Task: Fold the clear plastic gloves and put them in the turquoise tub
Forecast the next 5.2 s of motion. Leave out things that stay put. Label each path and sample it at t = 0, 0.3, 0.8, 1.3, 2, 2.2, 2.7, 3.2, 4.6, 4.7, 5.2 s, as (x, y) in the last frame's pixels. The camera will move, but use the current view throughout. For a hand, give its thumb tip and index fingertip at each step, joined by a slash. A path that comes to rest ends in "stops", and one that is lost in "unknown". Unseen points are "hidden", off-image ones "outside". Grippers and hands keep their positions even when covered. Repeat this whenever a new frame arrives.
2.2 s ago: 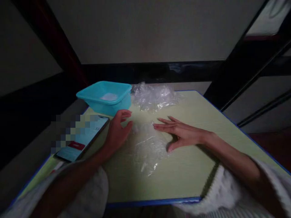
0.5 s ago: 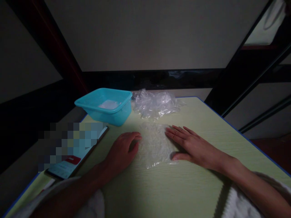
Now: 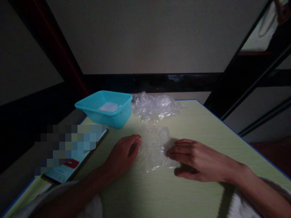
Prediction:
left hand: (136, 145)/(142, 143) (137, 145)/(142, 143) (138, 145)/(142, 143) (138, 145)/(142, 144) (137, 145)/(142, 144) (137, 145)/(142, 144) (137, 145)/(142, 144) (137, 145)/(142, 144) (136, 148)/(143, 149) (136, 148)/(143, 147) (138, 149)/(145, 145)
right hand: (176, 174)/(168, 161) (176, 168)/(169, 163) (177, 165)/(171, 166) (176, 158)/(171, 156) (176, 154)/(173, 155) (176, 153)/(176, 156) (177, 150)/(173, 151) (172, 144)/(162, 140) (177, 150)/(166, 149) stops

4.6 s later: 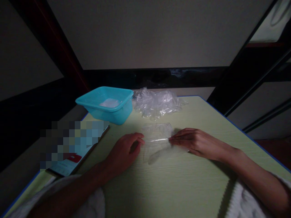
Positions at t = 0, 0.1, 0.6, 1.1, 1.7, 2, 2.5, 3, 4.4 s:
clear plastic glove: (158, 142) (158, 142) (159, 142) (159, 143) (161, 137) (161, 135) (161, 135) (160, 135) (161, 148)
left hand: (137, 143)/(144, 144) (138, 143)/(145, 143) (139, 145)/(146, 140) (135, 148)/(146, 139) (139, 145)/(143, 135) (142, 141)/(140, 129) (147, 139)/(139, 126) (146, 142)/(139, 125) (144, 142)/(143, 128)
right hand: (179, 146)/(168, 145) (180, 145)/(168, 145) (180, 146)/(168, 145) (180, 146)/(170, 148) (176, 137)/(177, 145) (172, 132)/(171, 129) (175, 131)/(175, 122) (175, 131)/(175, 122) (175, 137)/(172, 130)

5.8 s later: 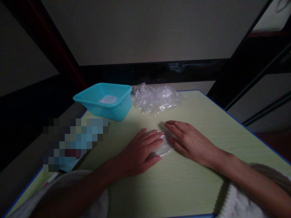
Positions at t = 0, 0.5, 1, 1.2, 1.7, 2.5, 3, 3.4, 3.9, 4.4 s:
clear plastic glove: (164, 144) (159, 145) (156, 144) (158, 141) (158, 141) (158, 141) (156, 140) (157, 139) (157, 140) (159, 139)
right hand: (171, 139)/(164, 127) (166, 154)/(162, 128) (159, 153)/(157, 128) (156, 152)/(155, 127) (154, 153)/(154, 128) unknown

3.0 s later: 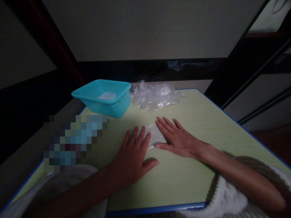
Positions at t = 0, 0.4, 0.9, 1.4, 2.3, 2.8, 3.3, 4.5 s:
left hand: (158, 161)/(150, 136) (157, 162)/(150, 135) (156, 161)/(151, 135) (158, 161)/(157, 151) (151, 147)/(148, 149) (141, 135)/(140, 130) (140, 131)/(139, 133) (147, 126)/(149, 121)
right hand: (153, 148)/(155, 122) (158, 146)/(158, 120) (162, 146)/(159, 121) (163, 143)/(161, 122) (169, 123)/(165, 125) (168, 126)/(166, 136) (167, 126)/(166, 137) (158, 133)/(158, 125)

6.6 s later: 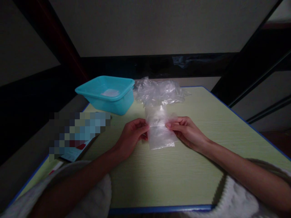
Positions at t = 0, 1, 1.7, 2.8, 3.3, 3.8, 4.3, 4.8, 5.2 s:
clear plastic glove: (160, 127) (165, 129) (163, 134) (160, 129) (159, 129) (161, 132) (163, 149) (164, 153) (163, 146)
left hand: (152, 127)/(150, 127) (147, 122)/(147, 114) (158, 137)/(157, 140) (155, 134)/(155, 138) (155, 134)/(153, 139) (158, 136)/(156, 132) (159, 138)/(161, 127) (159, 139)/(164, 137) (159, 140)/(159, 121)
right hand: (165, 128)/(166, 127) (170, 126)/(174, 127) (169, 128)/(171, 133) (171, 113)/(173, 117) (165, 125)/(169, 117) (165, 130)/(168, 104) (164, 146)/(154, 115) (164, 148)/(153, 118) (163, 139)/(156, 116)

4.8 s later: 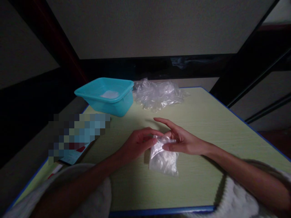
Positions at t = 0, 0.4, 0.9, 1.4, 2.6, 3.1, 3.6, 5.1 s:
clear plastic glove: (164, 155) (163, 147) (164, 144) (155, 127) (157, 126) (143, 118) (138, 111) (108, 86)
left hand: (159, 141)/(164, 138) (158, 141)/(159, 122) (159, 148)/(165, 141) (152, 134)/(153, 122) (153, 134)/(150, 116) (142, 124)/(138, 107) (133, 117)/(130, 100) (118, 116)/(119, 105)
right hand: (163, 149)/(153, 119) (163, 141)/(155, 117) (163, 138)/(157, 115) (162, 133)/(161, 116) (158, 138)/(154, 114) (148, 129)/(144, 110) (141, 120)/(139, 107) (114, 86)/(104, 80)

